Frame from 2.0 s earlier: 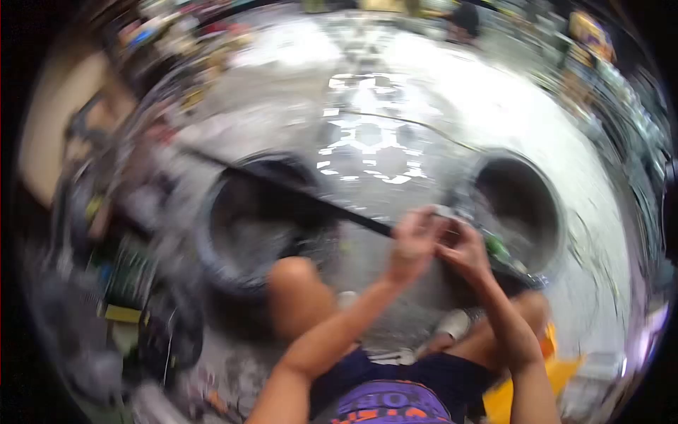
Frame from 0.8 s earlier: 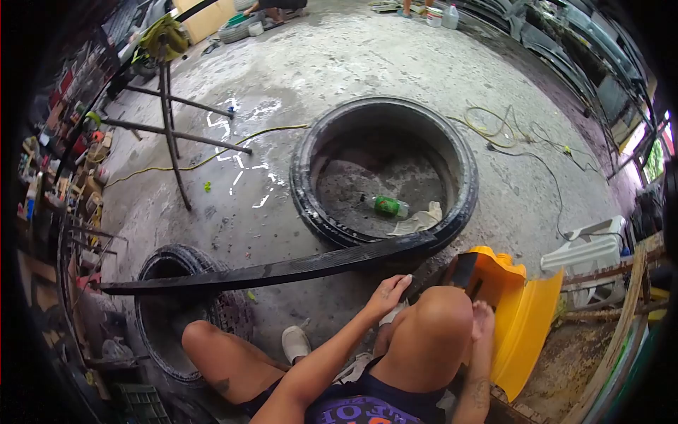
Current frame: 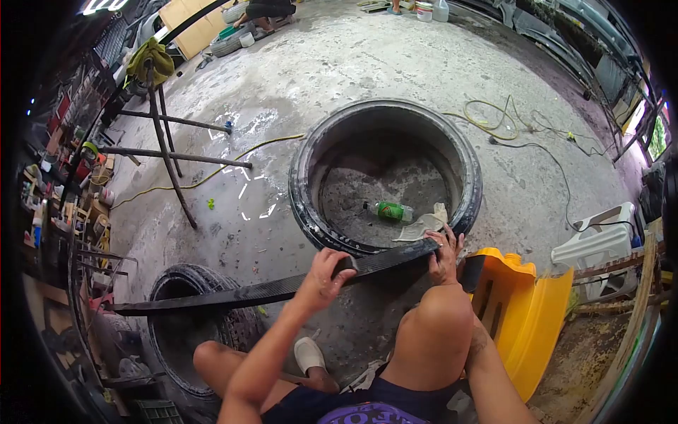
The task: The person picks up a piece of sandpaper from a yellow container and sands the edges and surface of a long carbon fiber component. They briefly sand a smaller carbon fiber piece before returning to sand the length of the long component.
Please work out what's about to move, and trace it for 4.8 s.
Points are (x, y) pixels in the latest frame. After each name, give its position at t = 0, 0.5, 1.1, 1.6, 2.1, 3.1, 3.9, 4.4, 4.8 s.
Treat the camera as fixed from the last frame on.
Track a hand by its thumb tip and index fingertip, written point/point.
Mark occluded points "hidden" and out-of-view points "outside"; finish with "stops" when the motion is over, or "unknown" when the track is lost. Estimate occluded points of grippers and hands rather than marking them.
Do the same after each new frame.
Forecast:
long black carbon fiber strip: (297, 286) (303, 295) (307, 291) (317, 291) (324, 290) (327, 288) (325, 289) (311, 291) (310, 291)
small block wrapped in dark sandpaper: (345, 266) (388, 258) (381, 266) (397, 265) (431, 249) (435, 237) (428, 247) (381, 264) (380, 263)
left hand: (351, 272)/(346, 256) (387, 268)/(392, 250) (378, 278)/(385, 259) (392, 275)/(401, 257) (419, 266)/(431, 249) (424, 257)/(434, 241) (421, 258)/(428, 241) (380, 273)/(387, 258) (379, 273)/(385, 256)
right hand: (431, 253)/(427, 239) (425, 252)/(424, 238) (442, 239)/(425, 240) (445, 240)/(430, 233) (444, 237)/(425, 236) (449, 238)/(430, 232) (444, 238)/(430, 231) stops

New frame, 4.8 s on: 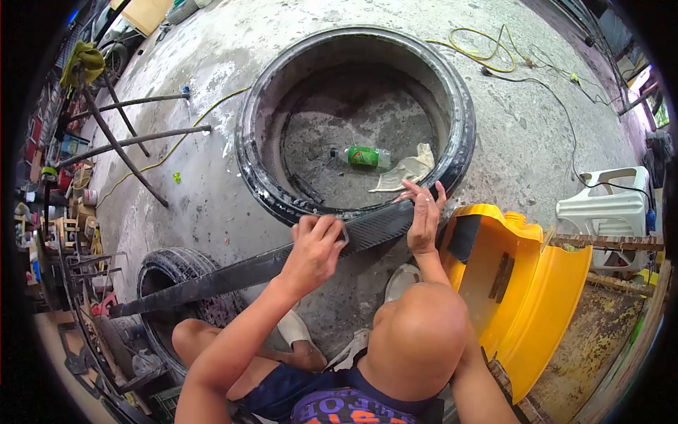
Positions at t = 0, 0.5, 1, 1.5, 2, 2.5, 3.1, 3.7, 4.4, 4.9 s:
long black carbon fiber strip: (278, 262) (285, 260) (282, 262) (288, 261) (295, 254) (290, 260) (297, 255) (252, 272) (238, 276) (247, 274)
small block wrapped in dark sandpaper: (341, 233) (397, 206) (388, 205) (411, 192) (382, 207) (415, 195) (418, 198) (308, 251) (320, 240) (346, 241)
left hand: (341, 246)/(345, 225) (391, 215)/(397, 194) (388, 213)/(387, 200) (400, 207)/(398, 197) (385, 215)/(384, 201) (407, 208)/(411, 191) (411, 208)/(416, 190) (304, 261)/(306, 240) (319, 253)/(316, 235) (344, 261)/(346, 243)
right hand: (423, 196)/(405, 181) (424, 197)/(408, 179) (423, 198)/(408, 179) (420, 201)/(415, 176) (422, 202)/(416, 179) (420, 206)/(416, 181) (423, 204)/(418, 181) (419, 198)/(401, 199) stops

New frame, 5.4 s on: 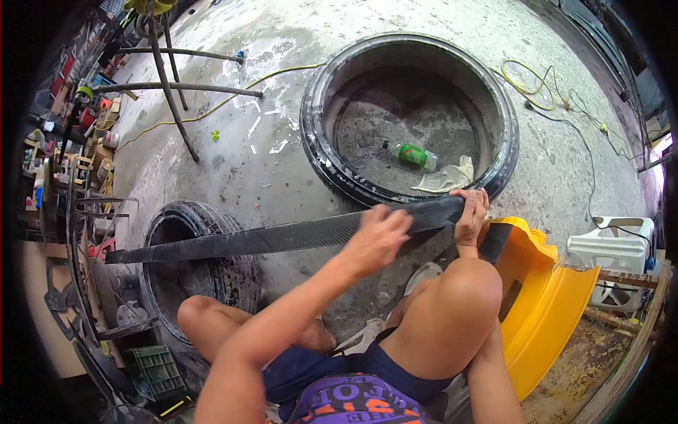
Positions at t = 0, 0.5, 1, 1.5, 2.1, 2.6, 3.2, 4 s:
long black carbon fiber strip: (297, 235) (295, 236) (280, 238) (265, 240) (286, 238) (279, 238) (291, 236) (275, 237)
small block wrapped in dark sandpaper: (406, 224) (373, 227) (348, 231) (319, 229) (272, 227) (318, 218) (382, 203) (260, 222)
left hand: (401, 240)/(406, 224) (371, 243)/(378, 225) (345, 243)/(350, 226) (324, 239)/(319, 227) (275, 224)/(271, 223) (322, 218)/(316, 218) (387, 208)/(378, 203) (264, 224)/(260, 222)

